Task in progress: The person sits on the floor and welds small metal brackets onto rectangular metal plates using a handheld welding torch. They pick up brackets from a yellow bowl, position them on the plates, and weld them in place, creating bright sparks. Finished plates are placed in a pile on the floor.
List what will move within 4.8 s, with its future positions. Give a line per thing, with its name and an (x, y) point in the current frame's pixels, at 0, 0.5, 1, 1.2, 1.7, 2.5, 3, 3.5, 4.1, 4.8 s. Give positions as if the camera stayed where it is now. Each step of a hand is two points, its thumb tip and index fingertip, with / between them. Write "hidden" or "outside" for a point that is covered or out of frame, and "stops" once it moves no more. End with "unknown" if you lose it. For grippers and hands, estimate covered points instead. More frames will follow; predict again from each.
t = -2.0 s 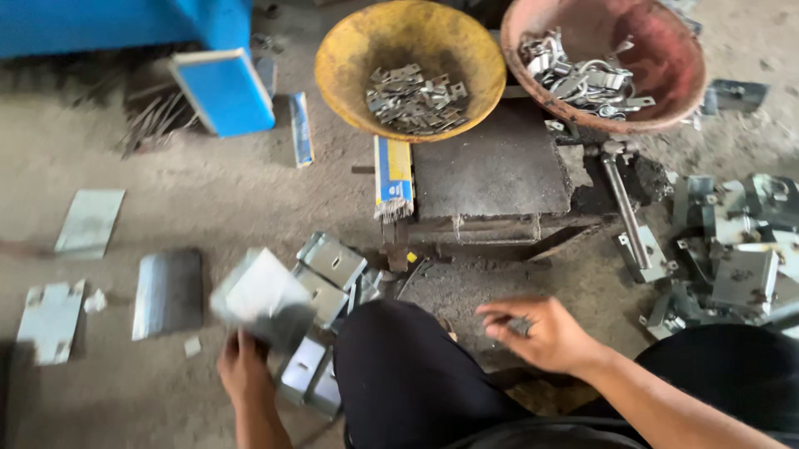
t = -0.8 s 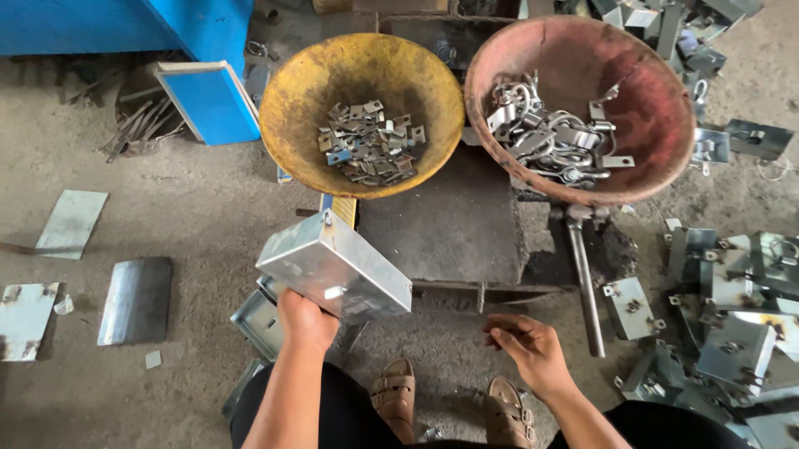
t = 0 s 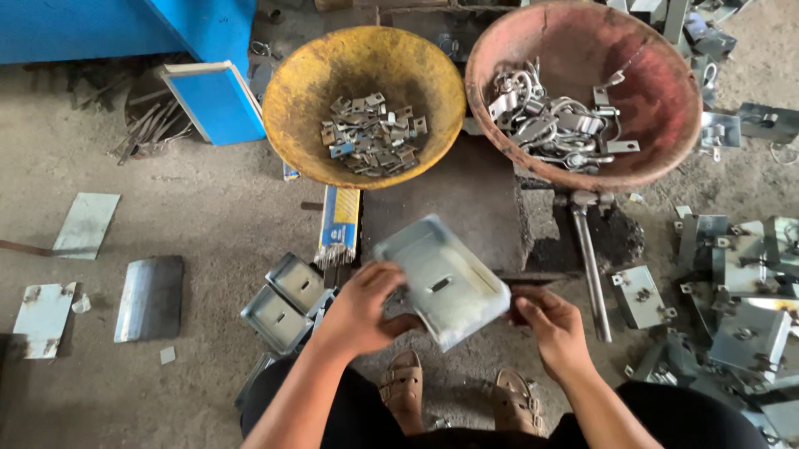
rectangular metal tray with slot: (441, 282) (465, 298) (449, 260) (458, 277) (458, 277) (458, 277) (467, 277) (475, 268) (481, 252) (464, 221)
metal ring latch: hidden hidden hidden (582, 143) (583, 250) (453, 247) (469, 253) (463, 248) (466, 203) hidden
metal-handled hammer: (589, 257) (589, 257) (589, 257) (589, 257) (589, 257) (591, 247) (601, 240) (593, 258) (594, 258) (619, 284)
left hand: (415, 329)/(399, 290) (423, 317)/(434, 282) (618, 191)/(604, 165) (615, 192)/(595, 172) (563, 214)/(569, 227) (459, 220)/(460, 219) (473, 233)/(468, 224) (455, 226)/(452, 217) (470, 260)/(461, 262) (456, 211)/(456, 206)
right hand: (522, 304)/(513, 292) (502, 326)/(503, 297) (481, 337)/(489, 301) (486, 331)/(492, 294) (585, 307)/(614, 279) (569, 293)/(593, 266) (596, 290)/(609, 266) (593, 300)/(611, 280) (595, 291)/(605, 269) (689, 336)/(715, 311)

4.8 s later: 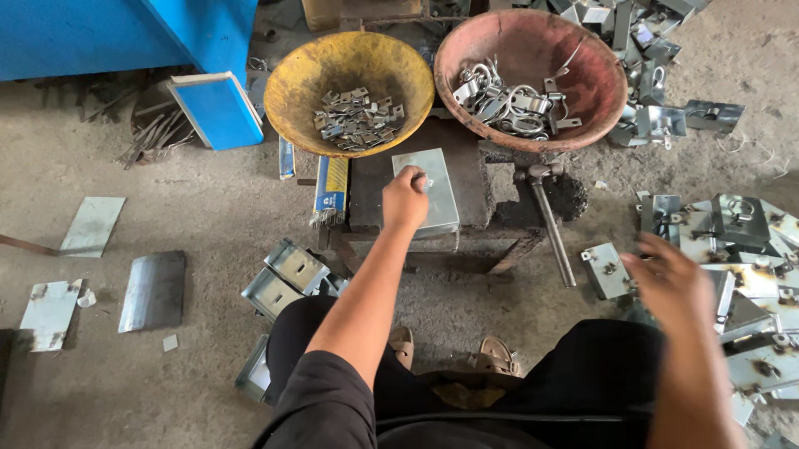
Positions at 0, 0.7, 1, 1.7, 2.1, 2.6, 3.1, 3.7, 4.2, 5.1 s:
black welding electrode holder: hidden (740, 389) (750, 309) (522, 217) (496, 229) (463, 214) (458, 214) stops
left hand: (422, 178)/(422, 174) (430, 173)/(422, 169) (422, 171)/(420, 163) (417, 171)/(415, 166) (419, 173)/(415, 170) (418, 177)/(412, 170) (421, 179)/(416, 174) (424, 179)/(402, 162) (424, 178)/(399, 161) (421, 178)/(394, 159)
right hand: (625, 263)/(647, 242) (737, 378)/(746, 387) outside/(764, 272) (527, 215)/(520, 208) (494, 219)/(496, 203) (448, 240)/(472, 209) (439, 242)/(467, 209) stops

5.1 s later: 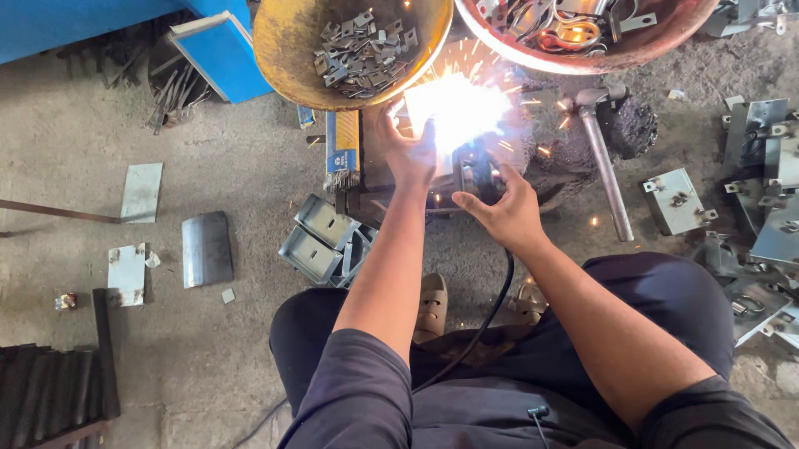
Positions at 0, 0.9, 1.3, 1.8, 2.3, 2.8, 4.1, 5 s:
black welding electrode holder: (476, 168) (522, 134) (568, 134) (538, 143) (477, 155) (471, 155) (516, 152) (606, 203)
left hand: (434, 118)/(398, 99) (433, 116)/(390, 101) (429, 119)/(409, 103) (428, 117)/(421, 111) (429, 114)/(419, 112) (424, 113)/(420, 110) (419, 109)/(411, 102) (333, 180)/(329, 182)
right hand: (456, 200)/(487, 155) (494, 170)/(529, 123) (553, 156)/(575, 118) (516, 170)/(539, 132) (462, 190)/(485, 151) (456, 188)/(480, 148) (531, 147)/(517, 136) (597, 217)/(623, 179)

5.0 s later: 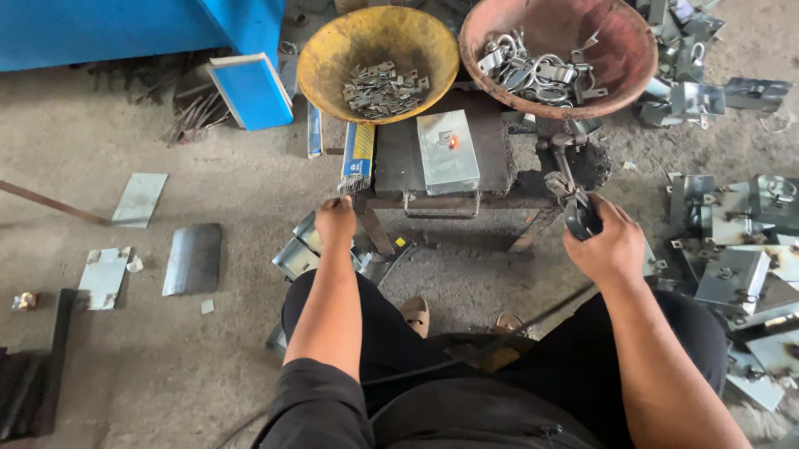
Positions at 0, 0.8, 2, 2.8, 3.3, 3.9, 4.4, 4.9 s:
rectangular metal tray with slot: (447, 151) (447, 151) (447, 151) (447, 151) (447, 151) (447, 151) (447, 151) (433, 143)
black welding electrode holder: (577, 210) (578, 213) (535, 204) (537, 214) (544, 208) (537, 228) (620, 225) (630, 226)
long welding rod: hidden (341, 185) (348, 295) (432, 247) (465, 219) (469, 149) (579, 114) (599, 119)
left hand: (346, 193)/(341, 197) (345, 188)/(342, 186) (331, 204)/(324, 190) (465, 233)/(474, 221) (449, 229)/(461, 218) (405, 148)/(402, 143) (473, 191)/(409, 166) (385, 185)/(424, 175)
right hand: (570, 220)/(589, 191) (561, 236)/(583, 204) (515, 223)/(535, 189) (525, 232)/(537, 206) (530, 226)/(544, 201) (539, 231)/(529, 214) (636, 207)/(622, 205) (653, 211)/(641, 207)

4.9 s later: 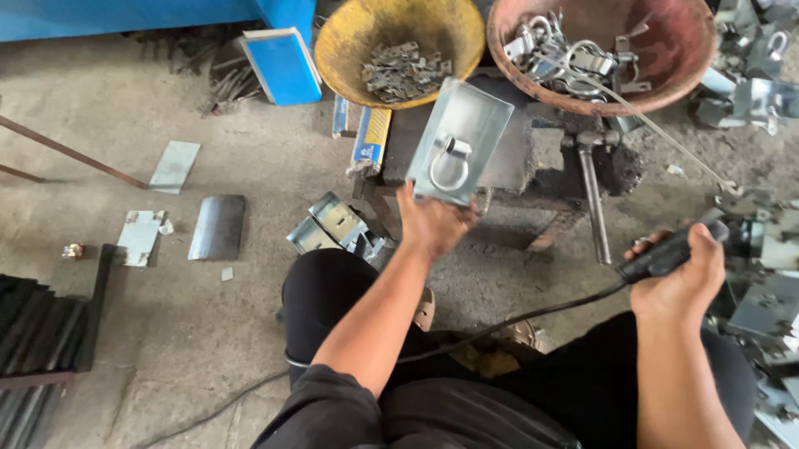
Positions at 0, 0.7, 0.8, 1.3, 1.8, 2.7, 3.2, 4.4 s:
rectangular metal tray with slot: (459, 142) (478, 155) (472, 156) (467, 151) stops
black welding electrode holder: (674, 247) (669, 240) (663, 236) (642, 227) (643, 228) (647, 224) (648, 225) (641, 222)
long welding rod: (649, 125) (600, 139) (587, 146) (563, 157) (575, 158) (583, 154) (569, 160) (573, 163)
left hand: (407, 182)/(450, 173) (437, 187)/(433, 125) (428, 192)/(431, 126) (420, 188)/(421, 132) stops
right hand: (703, 233)/(690, 227) (661, 226)/(672, 226) (645, 229)/(661, 223) (614, 228)/(636, 215) (616, 231)/(634, 221) (618, 221)/(641, 207) (623, 230)/(645, 213) (610, 228)/(629, 224)

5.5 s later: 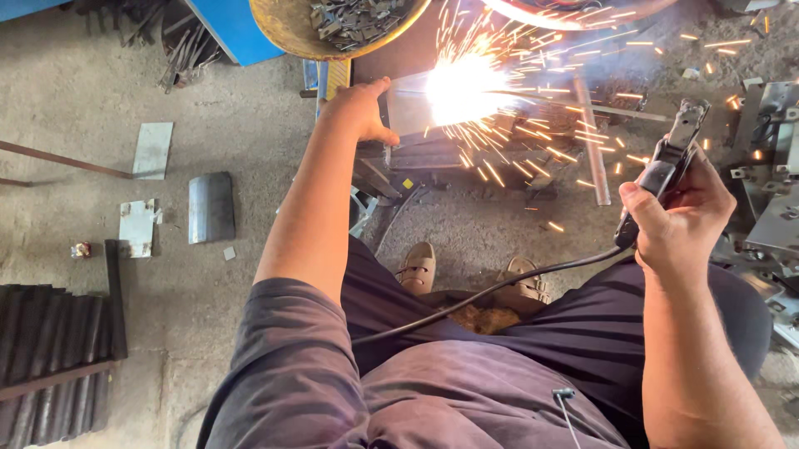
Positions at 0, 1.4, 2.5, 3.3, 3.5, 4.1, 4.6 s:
rectangular metal tray with slot: (439, 105) (396, 109) stops
black welding electrode holder: (662, 168) (397, 268) (383, 267) (394, 257) (393, 256) (399, 246) (463, 277)
long welding rod: (584, 107) (384, 175) (366, 176) (382, 179) (380, 175) (362, 135) (415, 162)
left hand: (392, 149)/(385, 77) (519, 221)/(520, 207) (511, 222)/(514, 212) (546, 208)/(550, 201) (542, 214)/(544, 201) (520, 257)/(525, 222) (370, 202)/(372, 167)
right hand: (628, 186)/(655, 153) (393, 297)/(399, 243) (383, 294)/(385, 244) (397, 286)/(396, 234) (395, 285)/(394, 230) (405, 270)/(409, 224) (441, 295)/(475, 245)

